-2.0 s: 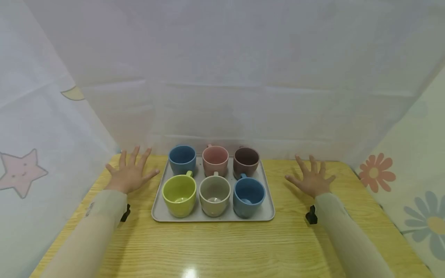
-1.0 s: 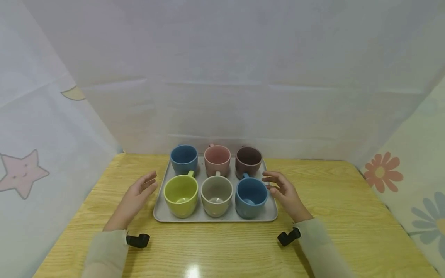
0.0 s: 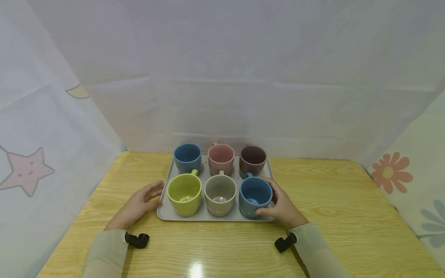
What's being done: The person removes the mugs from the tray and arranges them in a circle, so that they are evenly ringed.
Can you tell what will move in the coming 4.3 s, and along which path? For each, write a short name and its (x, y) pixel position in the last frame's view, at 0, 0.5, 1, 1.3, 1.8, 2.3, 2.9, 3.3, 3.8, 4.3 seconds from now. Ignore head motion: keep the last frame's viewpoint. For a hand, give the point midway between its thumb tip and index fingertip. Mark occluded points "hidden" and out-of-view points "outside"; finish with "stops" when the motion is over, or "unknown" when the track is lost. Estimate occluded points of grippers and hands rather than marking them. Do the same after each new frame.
blue mug: (255, 196) (256, 197) (269, 193) (280, 188) (301, 174) (314, 165) (319, 161) stops
right hand: (250, 194) (251, 194) (265, 189) (276, 183) (297, 170) (310, 160) (316, 156) (317, 157) (318, 156) (325, 158)

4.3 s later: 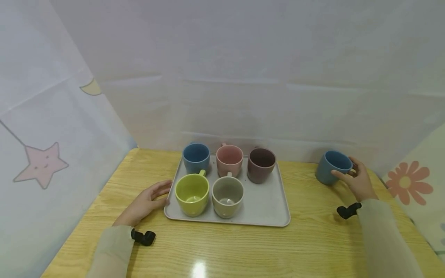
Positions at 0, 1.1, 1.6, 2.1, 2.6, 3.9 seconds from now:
right hand: (337, 163) (291, 159) (250, 184) (232, 192) (226, 193) (232, 194)

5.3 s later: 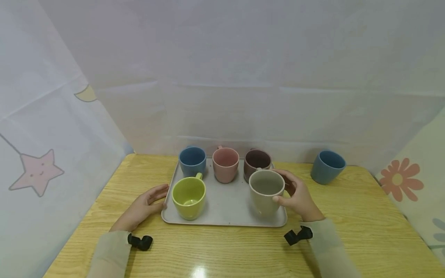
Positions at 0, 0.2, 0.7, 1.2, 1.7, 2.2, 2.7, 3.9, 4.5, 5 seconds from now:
light grey mug: (266, 192) (268, 198) (267, 206) (270, 207) (289, 192) (300, 186) (304, 183) (310, 179) stops
right hand: (266, 183) (267, 186) (266, 193) (267, 197) (287, 182) (298, 178) (303, 175) (310, 174) (306, 169) (275, 167)

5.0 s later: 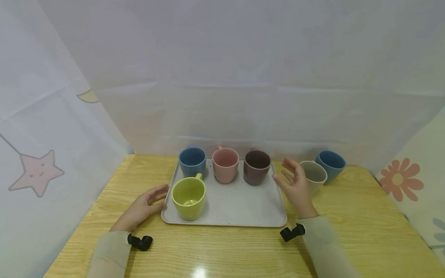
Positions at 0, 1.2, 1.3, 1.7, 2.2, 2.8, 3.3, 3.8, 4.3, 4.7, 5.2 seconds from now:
dark brown mug: (257, 167) (257, 167) (257, 167) (257, 170) (259, 174) (275, 167) (303, 160) (338, 159) (362, 166) (364, 175) (361, 181)
right hand: (275, 167) (255, 163) (255, 163) (254, 166) (255, 170) (273, 164) (304, 156) (339, 154) (361, 160) (367, 169) (362, 177)

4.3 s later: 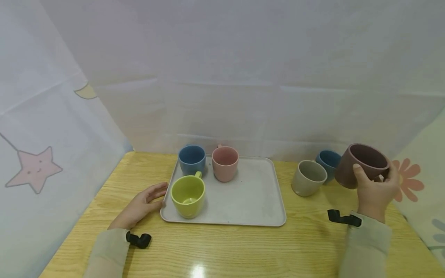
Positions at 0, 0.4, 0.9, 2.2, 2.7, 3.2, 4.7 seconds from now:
dark brown mug: (362, 166) (365, 175) (362, 181) (354, 183) stops
right hand: (361, 160) (368, 169) (362, 177) (357, 180) (365, 181) (374, 169) (219, 189)

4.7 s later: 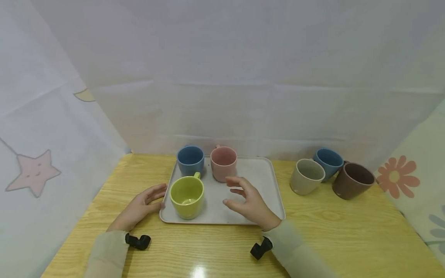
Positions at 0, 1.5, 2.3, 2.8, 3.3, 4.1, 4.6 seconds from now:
yellow-green mug: (187, 197) (188, 197) (199, 199) (219, 198) (252, 194) (297, 202) (314, 209)
right hand: (218, 189) (184, 194) (195, 197) (215, 196) (250, 194) (297, 199) (313, 207)

